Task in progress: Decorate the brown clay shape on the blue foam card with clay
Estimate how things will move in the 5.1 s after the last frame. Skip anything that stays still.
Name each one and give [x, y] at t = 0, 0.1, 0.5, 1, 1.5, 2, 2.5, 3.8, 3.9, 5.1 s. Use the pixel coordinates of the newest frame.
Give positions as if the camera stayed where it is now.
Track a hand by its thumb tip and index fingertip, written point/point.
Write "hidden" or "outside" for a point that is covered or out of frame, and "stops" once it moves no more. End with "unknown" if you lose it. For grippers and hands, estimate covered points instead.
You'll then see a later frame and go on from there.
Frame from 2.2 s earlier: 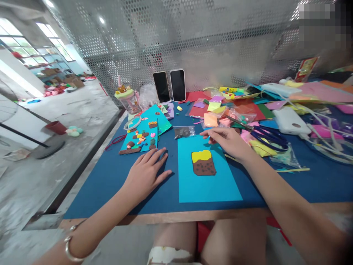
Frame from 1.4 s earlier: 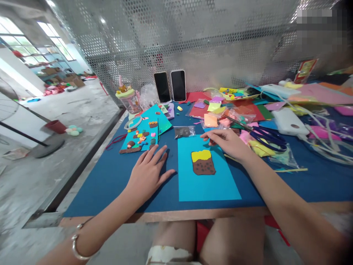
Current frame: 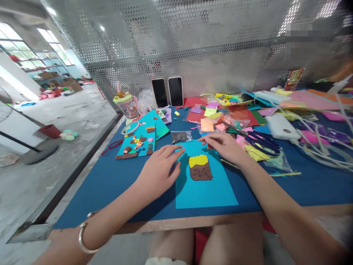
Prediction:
left hand: [179, 162]/[185, 152] [185, 158]/[194, 150] [191, 155]/[200, 148] [191, 156]/[198, 149] [163, 160]/[170, 156] [150, 175]/[157, 161] [158, 180]/[163, 166] [156, 176]/[163, 163] [157, 179]/[164, 166] [193, 164]/[200, 151]
right hand: [203, 139]/[198, 142] [204, 140]/[198, 142] [204, 150]/[200, 150] [203, 152]/[201, 152] [201, 149]/[200, 151] [200, 150]/[199, 152] [200, 150]/[198, 153] [200, 151]/[197, 155] [199, 151]/[197, 154] [209, 147]/[201, 149]

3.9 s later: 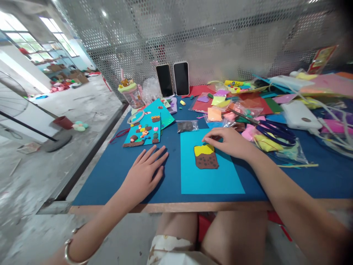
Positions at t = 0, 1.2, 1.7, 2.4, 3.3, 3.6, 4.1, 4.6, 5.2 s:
left hand: [162, 166]/[169, 154] [199, 152]/[206, 140] [201, 153]/[205, 139] [191, 148]/[201, 139] [193, 151]/[202, 143] [194, 153]/[204, 146] [197, 155]/[206, 146] [196, 150]/[204, 143] [201, 152]/[206, 146]
right hand: [205, 140]/[202, 143] [216, 136]/[207, 138] [218, 137]/[207, 139] [215, 139]/[205, 144] [215, 140]/[205, 145] [215, 142]/[206, 146] [217, 143]/[206, 146] [217, 143]/[206, 145] [219, 142]/[209, 144]

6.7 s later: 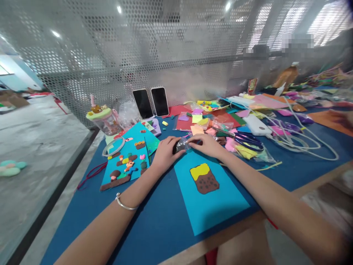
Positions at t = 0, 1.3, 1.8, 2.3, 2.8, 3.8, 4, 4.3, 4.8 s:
right hand: [190, 145]/[185, 144] [189, 152]/[189, 153] [191, 143]/[190, 145] [194, 139]/[192, 142] [196, 142]/[195, 143] [205, 153]/[206, 156] [204, 158]/[209, 158] [204, 157]/[206, 158] [204, 159]/[207, 160]

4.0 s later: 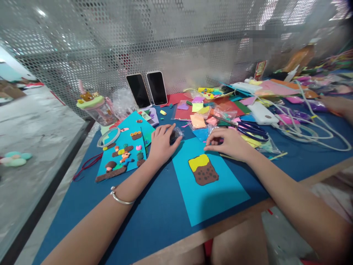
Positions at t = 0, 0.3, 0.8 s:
left hand: [180, 137]/[176, 125] [181, 137]/[177, 125] [180, 136]/[182, 129]

